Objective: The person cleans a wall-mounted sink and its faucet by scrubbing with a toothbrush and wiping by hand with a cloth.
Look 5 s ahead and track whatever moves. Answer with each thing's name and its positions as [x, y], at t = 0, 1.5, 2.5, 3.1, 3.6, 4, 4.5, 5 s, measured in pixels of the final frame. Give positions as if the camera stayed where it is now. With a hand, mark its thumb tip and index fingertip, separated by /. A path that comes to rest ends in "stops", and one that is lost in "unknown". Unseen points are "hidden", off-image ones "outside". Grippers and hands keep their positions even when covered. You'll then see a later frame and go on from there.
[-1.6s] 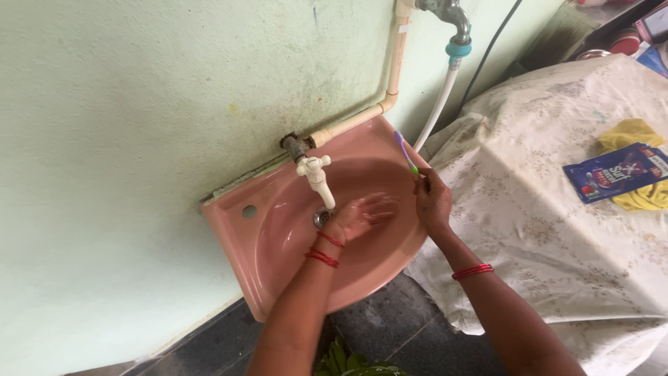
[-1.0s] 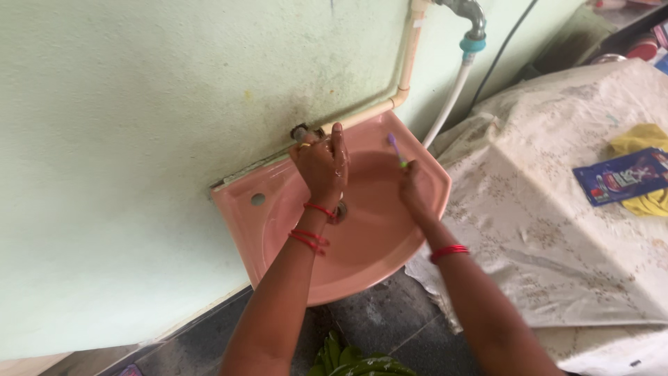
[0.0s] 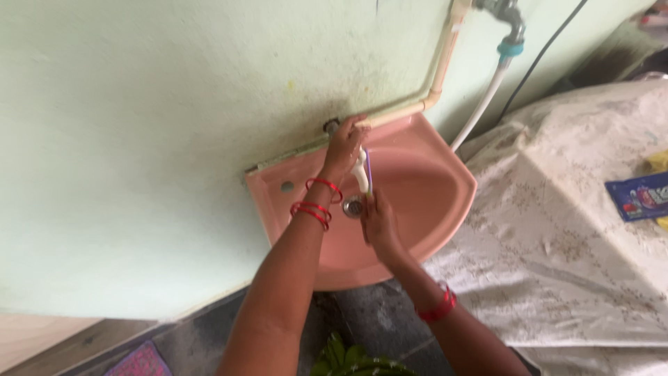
purple and green toothbrush: [369, 180] [367, 178] [378, 194] [379, 177] [382, 173] [377, 181] [381, 162] [380, 157]
left hand: [360, 126]/[368, 119] [357, 138]/[365, 138] [366, 133]/[379, 154] [352, 131]/[372, 157] [349, 135]/[369, 156] [347, 159]/[355, 147] [348, 131]/[360, 149] [339, 143]/[350, 144]
right hand: [370, 191]/[361, 201] [363, 195]/[355, 205] [392, 213]/[392, 201] [406, 183]/[399, 179] [410, 187]/[405, 182] [390, 188]/[385, 206] [390, 174]/[388, 186] [390, 168]/[389, 164]

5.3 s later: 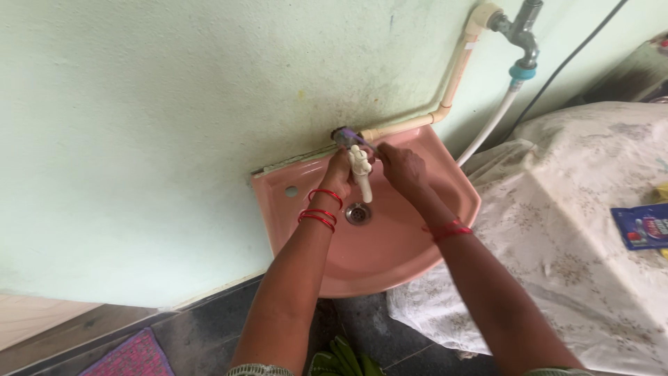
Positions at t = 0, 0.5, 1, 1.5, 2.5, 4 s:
purple and green toothbrush: [366, 145] [374, 155] [372, 142] [385, 146] [369, 142] outside
blue detergent packet: [649, 226] [649, 226] [649, 226] [649, 226] [649, 226] outside
left hand: [342, 145]/[361, 148] [345, 143]/[356, 144] [351, 146]/[362, 149] [351, 144]/[362, 149] [348, 143]/[359, 148] [438, 201]/[446, 204]
right hand: [381, 154]/[382, 157] [386, 162]/[387, 160] [385, 157]/[384, 155] [406, 162]/[405, 158] [382, 159]/[381, 154] outside

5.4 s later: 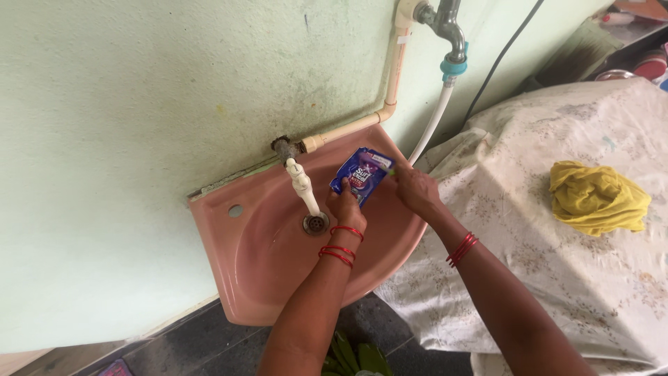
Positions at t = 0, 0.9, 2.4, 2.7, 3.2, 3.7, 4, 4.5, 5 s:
purple and green toothbrush: [384, 167] [378, 168] [378, 175] [374, 169] [391, 150] [508, 142] [644, 168] outside [400, 168]
blue detergent packet: [361, 175] [364, 168] [354, 168] [355, 167] [361, 180] [457, 179] [562, 194] [576, 194] [576, 194]
left hand: [344, 178]/[348, 177] [351, 169]/[355, 171] [344, 172]/[343, 173] [345, 171]/[346, 172] [353, 187]/[352, 185] [389, 194]/[389, 183] [398, 193]/[398, 181] [386, 200]/[390, 192] [300, 215]/[303, 203]
right hand: [398, 179]/[397, 175] [392, 177]/[393, 176] [398, 181]/[397, 183] [392, 174]/[391, 176] [402, 167]/[406, 170] [490, 165]/[494, 170] [597, 179]/[602, 186] [634, 191]/[647, 188] [414, 186]/[411, 178]

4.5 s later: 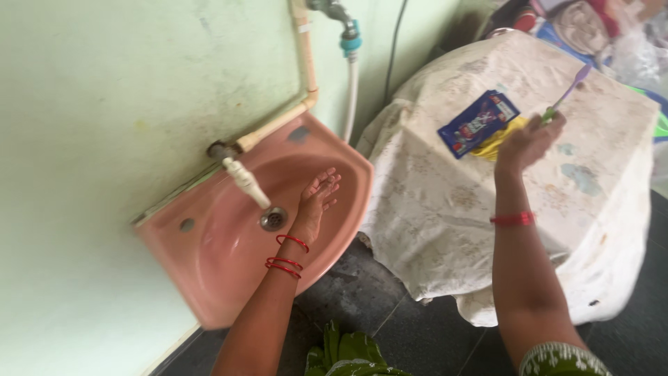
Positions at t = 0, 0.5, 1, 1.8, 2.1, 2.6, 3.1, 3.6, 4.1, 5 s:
purple and green toothbrush: [563, 97] [337, 148] [337, 140] [287, 198] [296, 203] [277, 185] [293, 196] [282, 195] [303, 169] [284, 151]
left hand: [331, 180]/[334, 173] [253, 217]/[254, 205] [230, 238]/[225, 207] [229, 235]/[226, 204] [231, 236]/[227, 206] [232, 235]/[227, 203] [233, 237]/[228, 205] [232, 236]/[227, 204] stops
right hand: [531, 117]/[539, 112] [354, 162]/[350, 155] [345, 159]/[346, 155] [293, 214]/[289, 229] [307, 216]/[309, 212] [305, 203]/[304, 198] [314, 212]/[315, 206] [287, 206]/[285, 223] [320, 168]/[322, 182] [301, 162]/[298, 159]

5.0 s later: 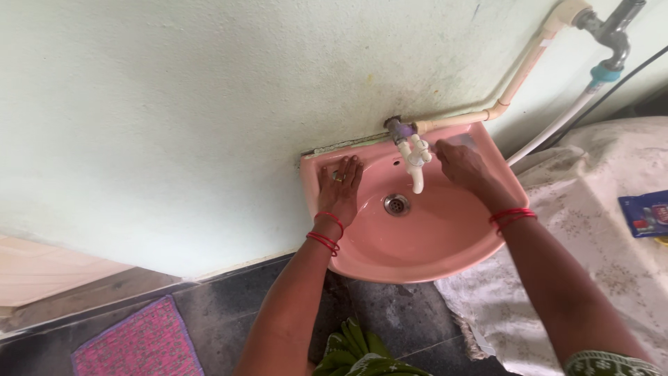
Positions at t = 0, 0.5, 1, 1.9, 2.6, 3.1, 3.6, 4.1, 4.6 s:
purple and green toothbrush: [425, 141] [427, 162] [411, 149] [494, 129] [415, 149] [423, 159] [431, 170] [437, 193] [439, 193]
right hand: [436, 158]/[434, 154] [433, 170]/[434, 182] [439, 157]/[436, 153] [489, 144]/[490, 148] [431, 166]/[424, 171] [428, 159]/[427, 167] [440, 166]/[434, 173] [443, 201]/[446, 206] [437, 206]/[441, 207]

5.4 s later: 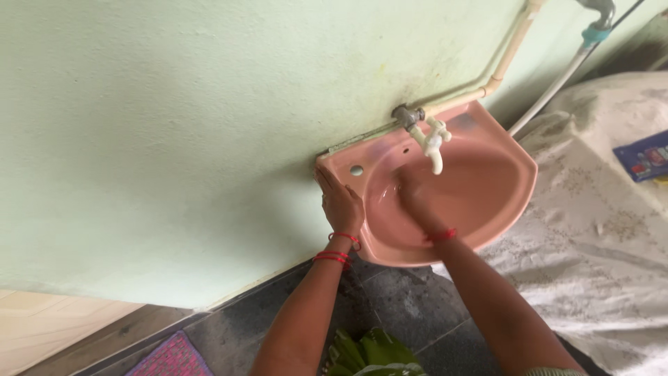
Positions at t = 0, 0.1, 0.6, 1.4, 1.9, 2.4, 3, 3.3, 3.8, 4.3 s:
purple and green toothbrush: [390, 167] [370, 177] [366, 178] [361, 179] [394, 171] [391, 177] [396, 163] [361, 189] [423, 171] [410, 174]
left hand: [347, 187]/[319, 167] [347, 187]/[320, 167] [347, 190]/[319, 168] [348, 187]/[320, 166] [345, 184]/[319, 164] [346, 186]/[321, 163] [343, 181]/[317, 162] [346, 180]/[320, 163] [348, 183]/[321, 165] [362, 201]/[350, 171]
right hand: [400, 186]/[397, 180] [397, 188]/[394, 182] [410, 174]/[409, 170] [391, 186]/[389, 182] [410, 196]/[408, 194] [408, 194]/[406, 192] [404, 184]/[404, 184] [375, 196]/[379, 198] [432, 187]/[434, 182] [422, 176]/[423, 172]

